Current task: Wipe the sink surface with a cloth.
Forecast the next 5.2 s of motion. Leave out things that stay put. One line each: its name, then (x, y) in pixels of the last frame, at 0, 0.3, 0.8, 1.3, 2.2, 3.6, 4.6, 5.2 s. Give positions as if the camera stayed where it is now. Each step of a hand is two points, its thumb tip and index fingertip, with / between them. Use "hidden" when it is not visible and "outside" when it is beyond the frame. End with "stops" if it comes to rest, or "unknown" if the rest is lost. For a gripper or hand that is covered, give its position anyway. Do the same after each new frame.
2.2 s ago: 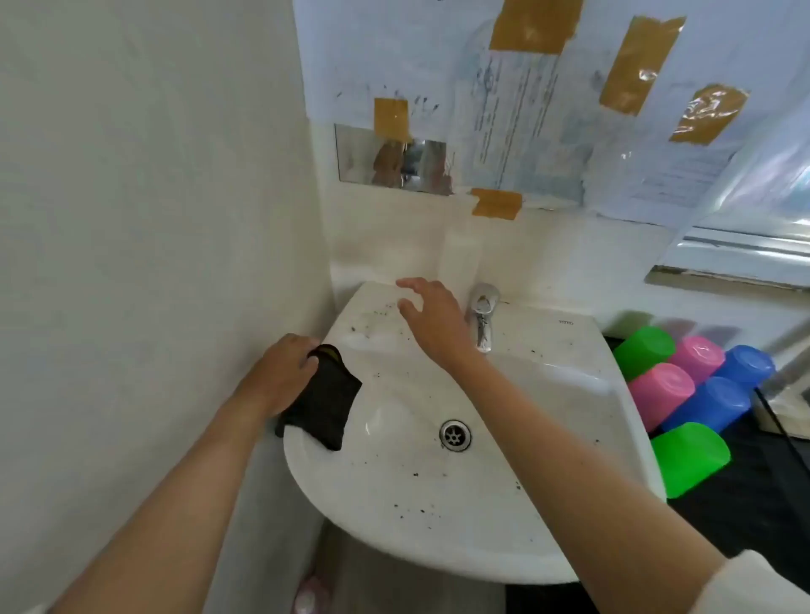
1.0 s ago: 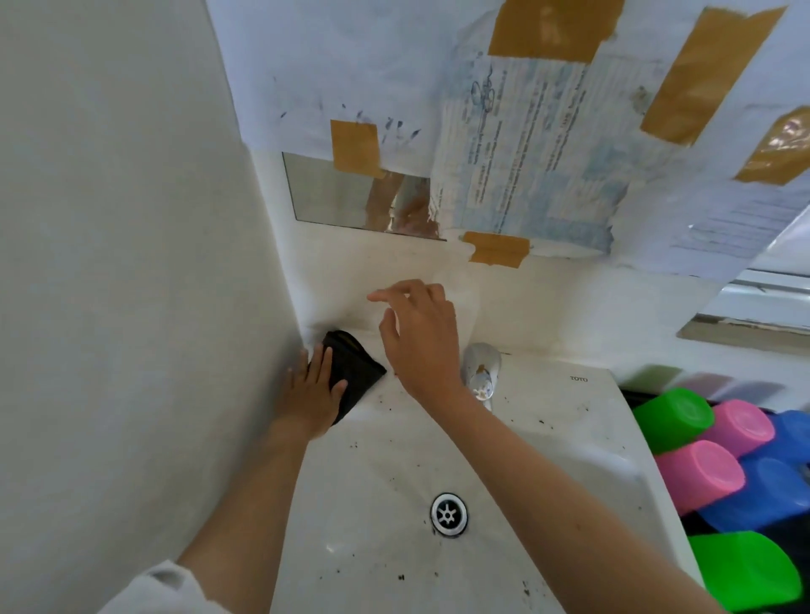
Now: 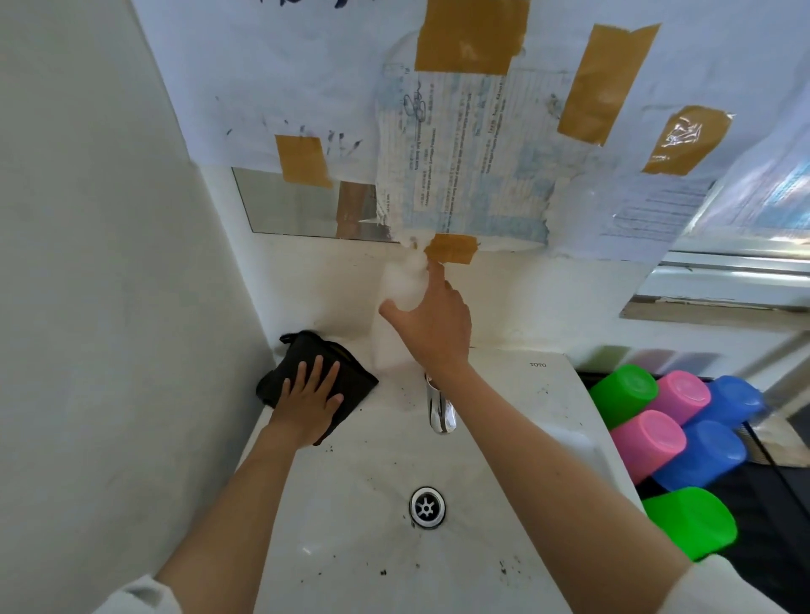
black cloth: (318, 384) (369, 380) (381, 376) (309, 375) (382, 386) (365, 384) (317, 392) (271, 466)
translucent white pump bottle: (402, 308) (393, 279) (408, 278) (401, 285) (404, 288) (391, 288) (365, 284) (342, 324)
left hand: (339, 392)/(330, 356) (402, 403)/(399, 366) (411, 394)/(403, 357) (335, 382)/(317, 352) (415, 387)/(420, 354) (396, 383)/(388, 372) (336, 390)/(339, 347) (272, 451)/(248, 447)
right hand: (386, 296)/(426, 257) (379, 281)/(415, 229) (393, 281)/(425, 233) (387, 288)/(421, 238) (388, 288)/(419, 238) (376, 286)/(406, 237) (344, 284)/(379, 227) (319, 329)/(353, 266)

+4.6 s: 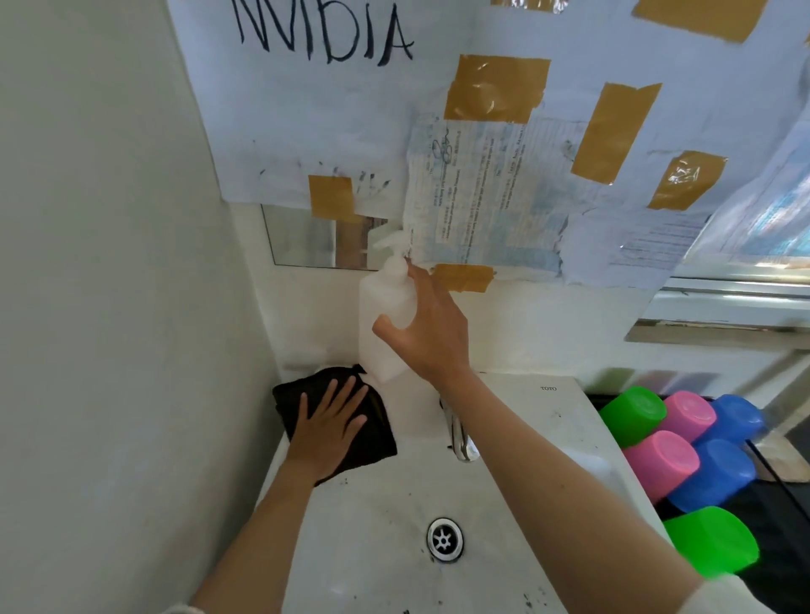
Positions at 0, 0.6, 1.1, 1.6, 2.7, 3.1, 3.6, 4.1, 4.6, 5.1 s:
black cloth: (337, 423) (290, 502) (282, 522) (335, 424) (322, 445) (299, 484) (276, 558) outside outside outside
translucent white pump bottle: (389, 314) (371, 354) (372, 358) (382, 336) (392, 345) stops
left hand: (359, 420)/(355, 376) (291, 486)/(264, 482) (293, 562)/(253, 528) (365, 430)/(354, 387) (342, 429)/(306, 393) (305, 474)/(270, 431) (277, 557)/(239, 548) outside/(279, 595) outside outside/(629, 610)
right hand: (373, 315)/(403, 260) (356, 360)/(383, 298) (360, 364)/(386, 302) (367, 335)/(398, 287) (377, 339)/(409, 298) (368, 349)/(407, 298) (382, 414)/(375, 379) (375, 557)/(358, 542) (507, 613)/(481, 593) (651, 542)/(621, 524)

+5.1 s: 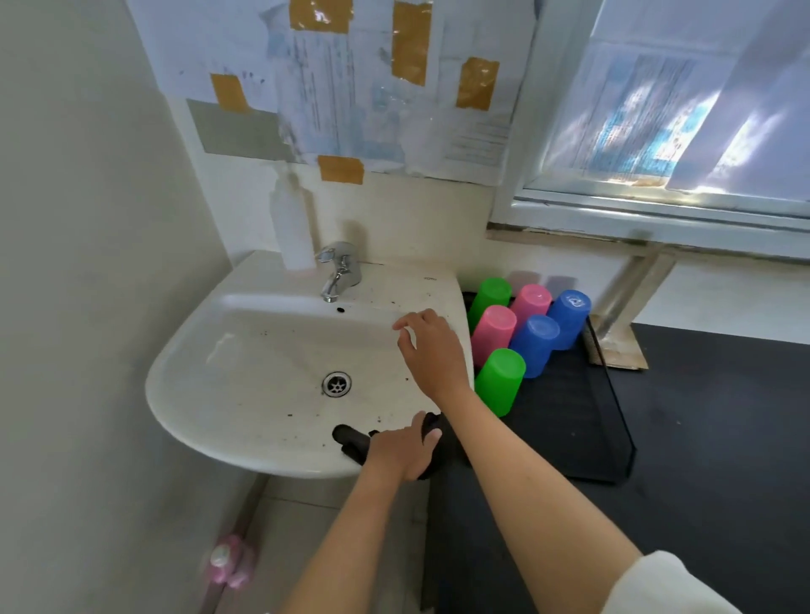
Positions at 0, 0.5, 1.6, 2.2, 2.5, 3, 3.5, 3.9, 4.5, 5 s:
black cloth: (390, 446) (432, 412) (434, 324) (413, 299) (407, 313) (393, 301) (404, 300) (362, 323) (292, 306) (393, 320)
left hand: (436, 425)/(424, 406) (459, 372)/(446, 369) (302, 327)/(305, 302) (344, 243)/(354, 229) (353, 242)/(356, 236) (358, 247)/(363, 247) (355, 246)/(359, 253) (354, 246)/(350, 241) (354, 244)/(350, 244) (355, 243)/(361, 244)
right hand: (404, 329)/(397, 324) (457, 318)/(447, 308) (416, 303)/(441, 293) (390, 281)/(416, 266) (387, 313)/(394, 295) (370, 291)/(378, 279) (391, 279)/(396, 264) (338, 319)/(345, 302) (283, 325)/(284, 300) (399, 328)/(393, 298)

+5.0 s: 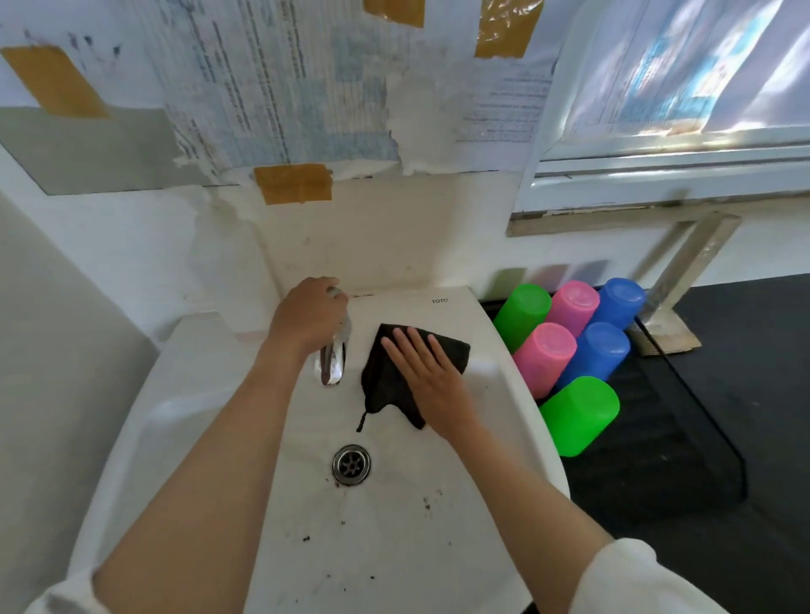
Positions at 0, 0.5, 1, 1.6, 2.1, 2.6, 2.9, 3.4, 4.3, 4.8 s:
black cloth: (411, 371) (482, 401) (449, 523) (438, 530) (414, 561) (318, 596) (303, 606) (223, 555) outside (255, 517)
left hand: (343, 287)/(347, 283) (225, 465)/(230, 451) (260, 541)/(257, 503) (256, 549)/(246, 509) (174, 553)/(187, 520) (130, 529)/(122, 481) (142, 514)/(105, 468) (112, 504)/(116, 462) (90, 500)/(109, 463) (107, 497)/(95, 463)
right hand: (422, 380)/(402, 340) (470, 405)/(459, 360) (443, 536)/(440, 487) (432, 548)/(430, 494) (418, 579)/(416, 531) (292, 608)/(286, 529) outside/(254, 592) (187, 557)/(189, 506) outside (219, 510)/(225, 465)

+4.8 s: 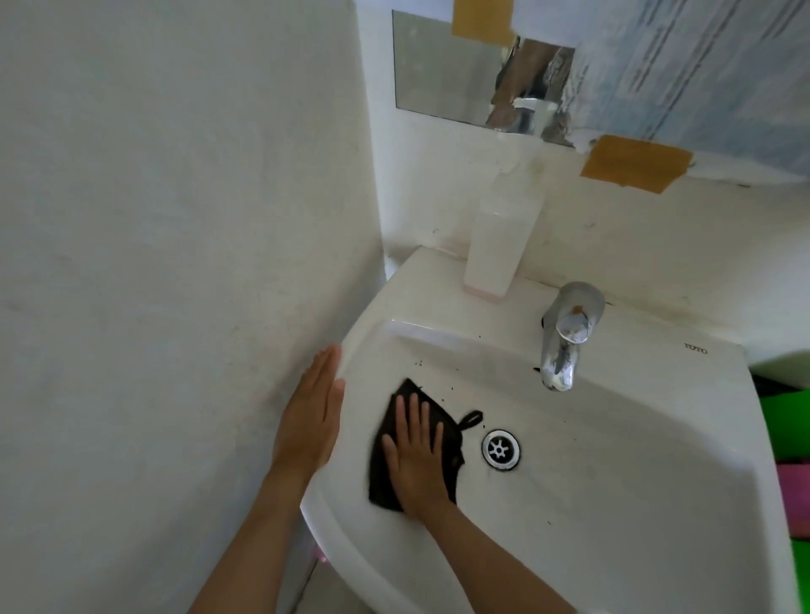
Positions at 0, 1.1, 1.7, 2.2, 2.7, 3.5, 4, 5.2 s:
black cloth: (415, 449) (432, 439) (486, 464) (345, 482) (460, 437) (435, 423) (391, 466) (524, 513)
left hand: (338, 377)/(335, 344) (339, 379)/(336, 345) (343, 380)/(336, 344) (342, 377)/(337, 345) (338, 378)/(337, 345) (340, 377)/(336, 344) (376, 400)/(373, 376) (435, 473)/(441, 450)
right hand: (393, 426)/(406, 391) (406, 410)/(437, 390) (461, 425)/(477, 411) (331, 448)/(340, 442) (443, 400)/(454, 414) (408, 433)/(430, 409) (384, 460)/(391, 405) (525, 523)/(493, 483)

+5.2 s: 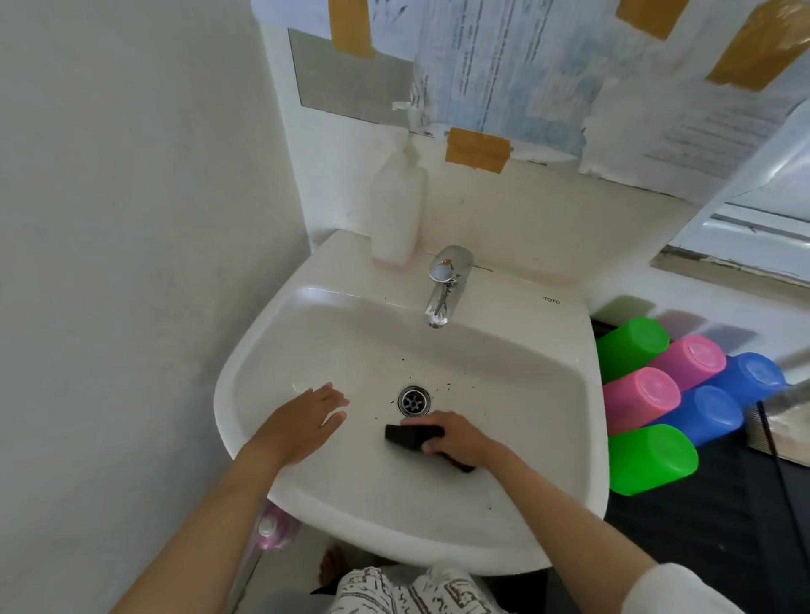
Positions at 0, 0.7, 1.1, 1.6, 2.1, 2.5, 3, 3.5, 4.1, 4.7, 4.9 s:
black cloth: (427, 443) (450, 432) (529, 423) (514, 437) (459, 430) (452, 426) (485, 420) (490, 416) (423, 398) (437, 414) (510, 400)
left hand: (345, 407)/(354, 394) (369, 410)/(377, 397) (388, 400)/(394, 387) (365, 397)/(377, 384) (360, 392)/(372, 381) (361, 377)/(371, 367) (372, 377)/(379, 373) (378, 376)/(379, 371) (366, 377)/(364, 374) (364, 386)/(366, 384) (368, 395)/(364, 391)
right hand: (427, 450)/(402, 423) (454, 439)/(420, 428) (516, 397)/(504, 374) (512, 476)/(530, 438) (454, 432)/(477, 392) (475, 418)/(457, 404) (489, 452)/(510, 416) (467, 453)/(482, 426) (441, 405)/(421, 394) (453, 419)/(452, 397) (504, 431)/(507, 401)

